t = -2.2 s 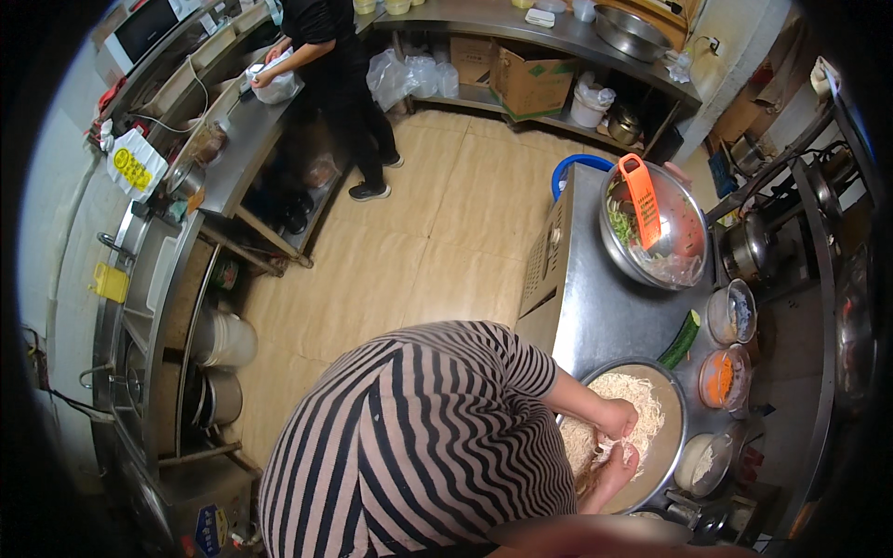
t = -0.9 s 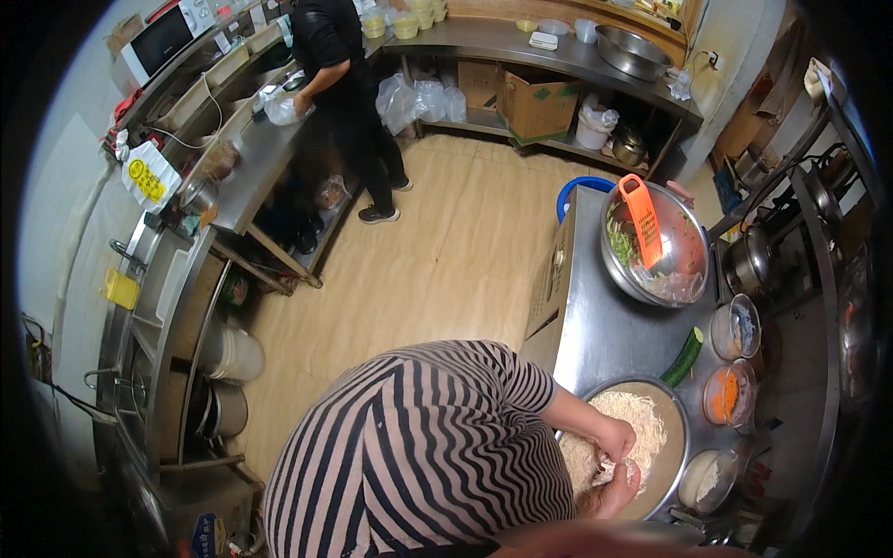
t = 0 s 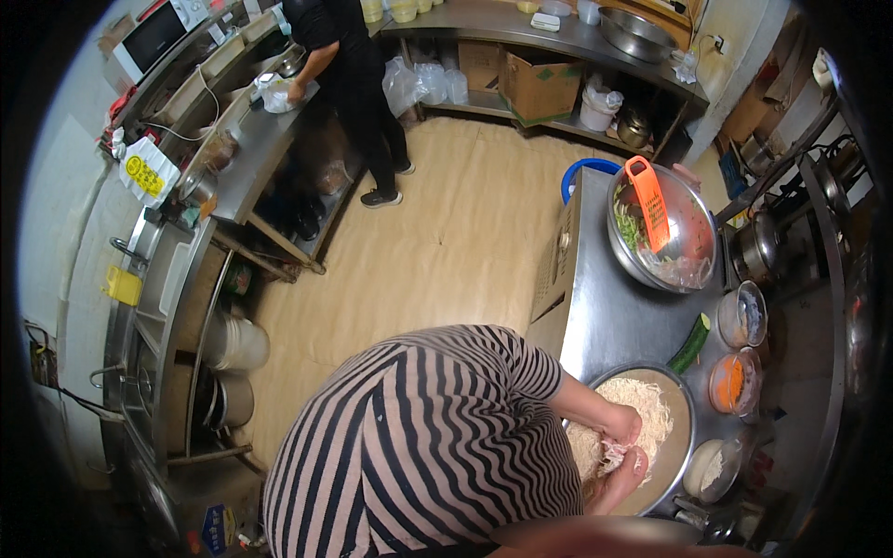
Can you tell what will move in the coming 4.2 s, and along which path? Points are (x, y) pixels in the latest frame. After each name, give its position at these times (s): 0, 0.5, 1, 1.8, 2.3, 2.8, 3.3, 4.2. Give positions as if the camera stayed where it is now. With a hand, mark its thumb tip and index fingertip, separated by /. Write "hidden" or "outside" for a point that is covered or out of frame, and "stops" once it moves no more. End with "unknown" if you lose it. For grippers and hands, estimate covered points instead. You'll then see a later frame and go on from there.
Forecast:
right hand: (631, 449)/(634, 446) (619, 451)/(629, 447) (627, 452)/(635, 444) (637, 455)/(641, 447) (630, 454)/(638, 446) (621, 454)/(633, 449) (623, 456)/(640, 450) (614, 456)/(632, 447)

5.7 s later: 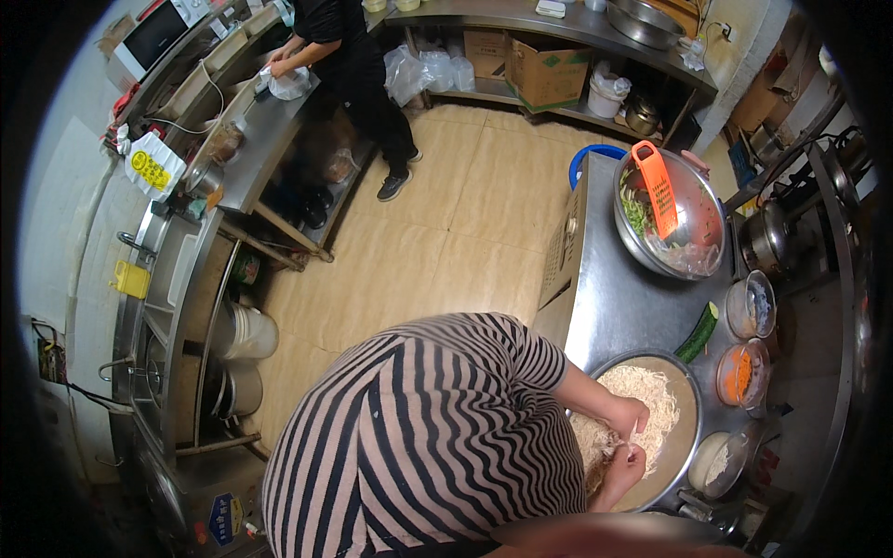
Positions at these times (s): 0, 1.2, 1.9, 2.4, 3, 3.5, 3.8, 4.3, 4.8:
piece of cooked chicken: (621, 444) (621, 442) (626, 444) (625, 444) (626, 445) (630, 444) (631, 441) (639, 446) (612, 441)
left hand: (620, 441)/(635, 429) (626, 441)/(636, 432) (625, 440)/(628, 434) (622, 439)/(625, 433) (624, 442)/(629, 437) (623, 441)/(624, 435) (624, 447)/(629, 443) (628, 422)/(635, 424) (608, 429)/(619, 427)
right hand: (624, 448)/(625, 447) (624, 447)/(630, 443) (627, 447)/(636, 440) (624, 448)/(642, 438) (628, 448)/(643, 441) (625, 444)/(644, 441) (624, 442)/(640, 436) (632, 449)/(642, 443) (620, 446)/(633, 439)

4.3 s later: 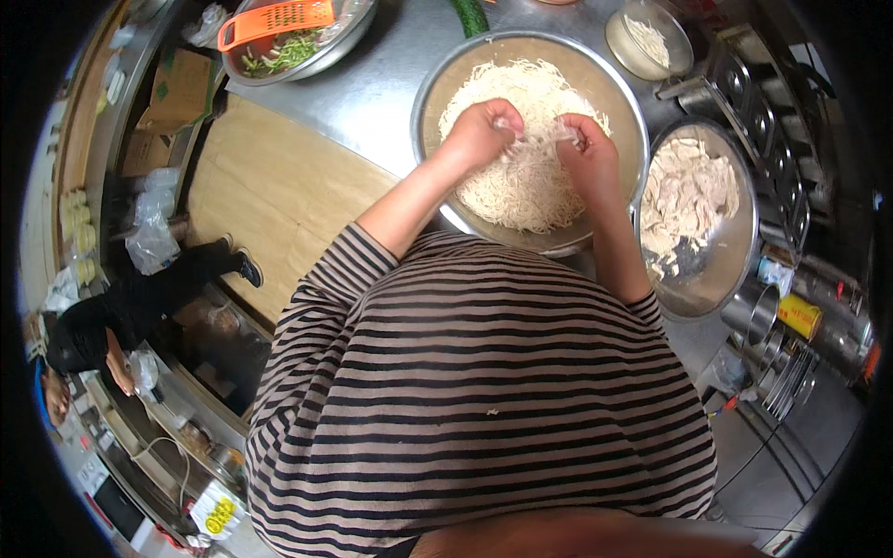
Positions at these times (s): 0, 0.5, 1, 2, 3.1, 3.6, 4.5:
piece of cooked chicken: (555, 134) (534, 162) (534, 166) hidden hidden (532, 118) (532, 117)
left hand: (515, 138)/(522, 130) (517, 162)/(522, 146) (490, 171)/(500, 166) (476, 187)/(478, 182) (512, 120)/(504, 105) (520, 121)/(520, 114) (521, 119)/(518, 114)
right hand: (556, 144)/(555, 128) (547, 155)/(545, 136) (546, 171)/(538, 157) (529, 133)/(523, 126) (522, 120)/(521, 119) (533, 103)/(532, 106) (531, 111)/(535, 114)

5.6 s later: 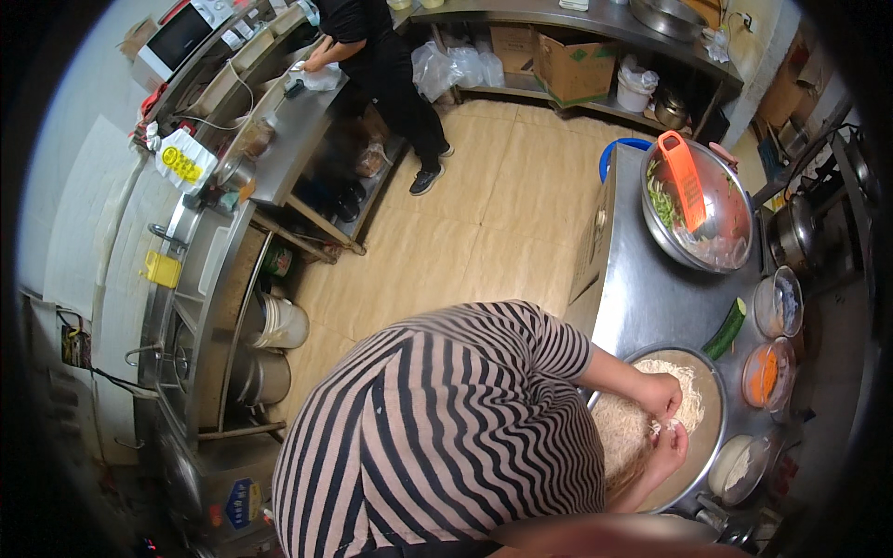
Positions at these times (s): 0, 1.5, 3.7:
left hand: (661, 425)/(662, 415) (633, 402)/(642, 395) (663, 416)/(663, 415)

